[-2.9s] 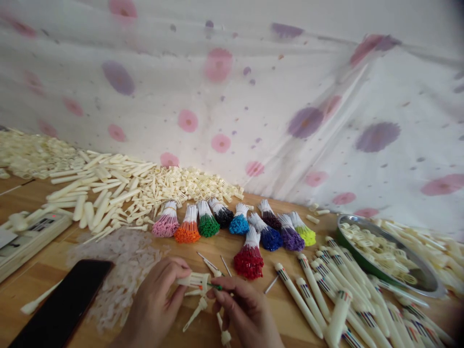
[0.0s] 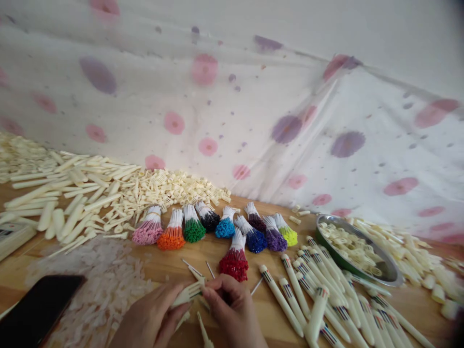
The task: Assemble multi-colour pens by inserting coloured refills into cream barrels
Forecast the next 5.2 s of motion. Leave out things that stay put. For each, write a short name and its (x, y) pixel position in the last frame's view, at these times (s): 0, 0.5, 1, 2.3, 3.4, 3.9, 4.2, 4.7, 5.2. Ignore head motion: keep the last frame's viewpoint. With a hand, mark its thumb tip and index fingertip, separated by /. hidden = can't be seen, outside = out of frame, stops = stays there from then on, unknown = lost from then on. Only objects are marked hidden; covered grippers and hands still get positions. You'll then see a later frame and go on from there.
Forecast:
cream pen barrel: (188, 294) (176, 279) hidden (192, 302) (185, 285) (186, 282) (189, 281) (188, 285) (189, 286)
black refill: hidden hidden hidden (224, 304) (205, 284) (206, 281) (208, 276) (205, 281) (206, 283)
left hand: (183, 301)/(194, 284) (169, 284)/(178, 275) unknown
right hand: (202, 285)/(203, 296) (205, 217)/(208, 214) (207, 223)/(209, 222) (240, 312)/(259, 318) (210, 291)/(199, 285) (216, 282)/(205, 283) (217, 281)/(208, 276) (212, 286)/(201, 282) (211, 285)/(200, 285)

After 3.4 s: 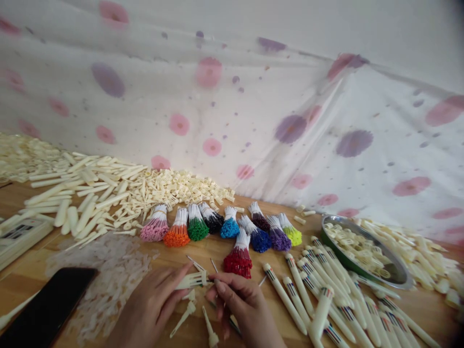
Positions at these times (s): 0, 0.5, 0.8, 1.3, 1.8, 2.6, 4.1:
cream pen barrel: (191, 280) (192, 277) (194, 276) (193, 280) (195, 281) (185, 286) (195, 298)
teal tweezers: (232, 323) hidden hidden hidden hidden (229, 277) (227, 302)
left hand: (184, 288)/(195, 265) (185, 287)/(195, 258) (184, 288)/(194, 260) (186, 290)/(196, 262) (186, 290)/(198, 264) (174, 291)/(187, 278) (188, 302)/(195, 289)
right hand: (215, 286)/(204, 281) (220, 277)/(210, 279) (222, 277)/(213, 273) (217, 281)/(206, 278) (215, 280)/(205, 281) (236, 288)/(231, 286) (237, 306)/(230, 309)

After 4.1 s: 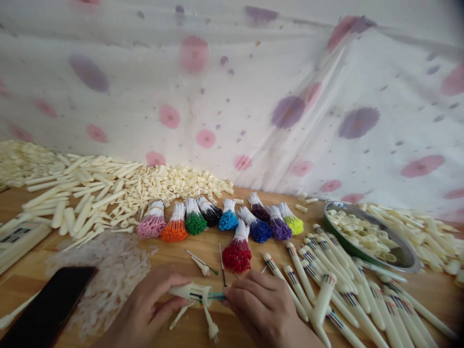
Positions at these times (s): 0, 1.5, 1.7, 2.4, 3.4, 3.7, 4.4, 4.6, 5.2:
cream pen barrel: (191, 292) (180, 275) (180, 275) (179, 276) hidden hidden (180, 277) stops
teal tweezers: (220, 296) (216, 308) stops
left hand: (184, 296)/(191, 282) (178, 281)/(174, 280) stops
right hand: (231, 299)/(224, 302) (234, 228)/(235, 222) (235, 223)/(236, 217) (229, 224)/(231, 219) (232, 210)/(236, 204) (228, 211)/(230, 206) (228, 228)/(229, 226) (228, 229)/(229, 230) (235, 305)/(251, 314)

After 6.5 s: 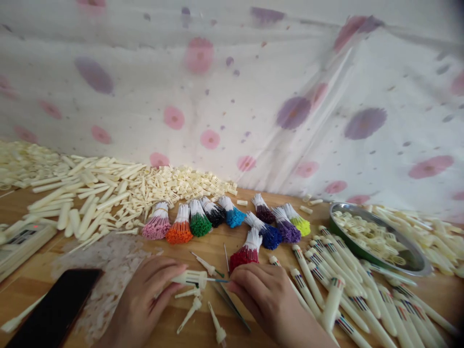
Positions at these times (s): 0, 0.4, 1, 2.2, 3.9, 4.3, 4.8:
cream pen barrel: (189, 278) (193, 284) (193, 282) (189, 284) (232, 204) (215, 240) (211, 257)
light blue refill: (218, 280) (217, 287) (212, 284) (207, 283) hidden hidden hidden
bundle of red refills: (246, 254) (246, 254) (246, 254) (246, 254) (258, 234) (250, 239) (245, 240)
left hand: (178, 281)/(184, 268) (184, 287)/(189, 275) (181, 287)/(188, 275) (180, 282)/(182, 284) (236, 214)/(234, 207) (217, 244)/(215, 244) unknown
right hand: (233, 282)/(235, 290) (213, 298)/(214, 287) (215, 286)/(208, 284) (209, 294)/(194, 298) (256, 230)/(255, 217) (257, 232)/(258, 239) (245, 236)/(245, 240)

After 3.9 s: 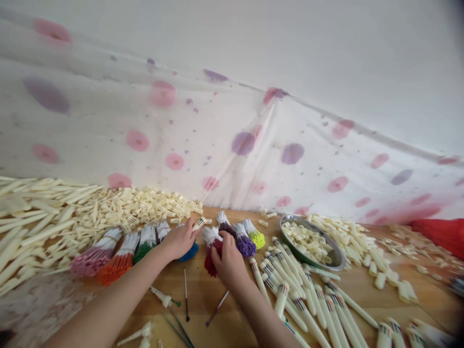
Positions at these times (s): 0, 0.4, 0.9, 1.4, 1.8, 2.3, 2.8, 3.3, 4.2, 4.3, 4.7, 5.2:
cream pen barrel: (196, 225) (171, 265) (165, 286) (158, 310) (160, 300) (159, 296) (161, 304) (159, 310) (163, 313) (164, 315) (166, 319) (166, 322)
red refill: hidden hidden hidden (209, 256) (211, 261) (215, 262) (204, 290) (195, 303) (188, 311) (189, 310) (189, 313) (189, 315)
bundle of red refills: (213, 253) (206, 259) (203, 261) (203, 266) stops
left hand: (198, 236)/(197, 228) (171, 270)/(171, 270) unknown
right hand: (215, 250)/(215, 237) (217, 252)/(218, 259) (206, 257)/(207, 261) (220, 266)/(224, 275) (220, 266)/(223, 267) (226, 263)/(229, 272) (244, 290)/(242, 292) (236, 300)/(233, 299) (213, 319)/(213, 312) (211, 317)/(211, 314) (209, 307)/(209, 310) (190, 322)/(193, 321)

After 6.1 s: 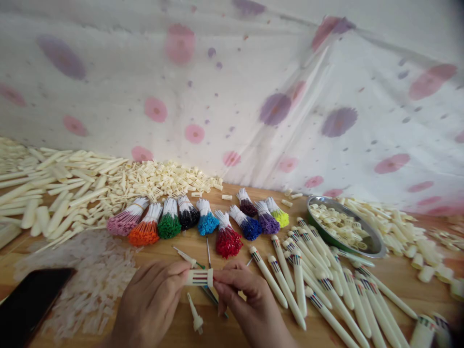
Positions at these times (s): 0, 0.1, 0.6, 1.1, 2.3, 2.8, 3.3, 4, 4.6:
cream pen barrel: (196, 277) (196, 280) (192, 276) (195, 278) (196, 281) (191, 274) (182, 268) (188, 280) (192, 279)
teal tweezers: (211, 296) (211, 296) (211, 296) (211, 296) (211, 296) (211, 296) (224, 263) (229, 276) (229, 279)
red refill: (214, 278) (213, 282) (209, 279) (210, 282) (213, 285) (204, 278) hidden hidden hidden
left hand: (173, 280)/(189, 278) (174, 280)/(188, 279) (181, 275)/(186, 275) (175, 273)/(186, 277) (179, 277)/(188, 281) (177, 274)/(184, 271) (179, 269)/(180, 266) (189, 283)/(189, 278) (180, 277)/(187, 276)
right hand: (214, 282)/(203, 293) (216, 287)/(201, 290) (216, 290)/(201, 294) (214, 288)/(208, 323) (220, 287)/(205, 291) (224, 277)/(224, 284) (231, 269)/(226, 268) (231, 282)/(225, 279) (231, 279)/(224, 284)

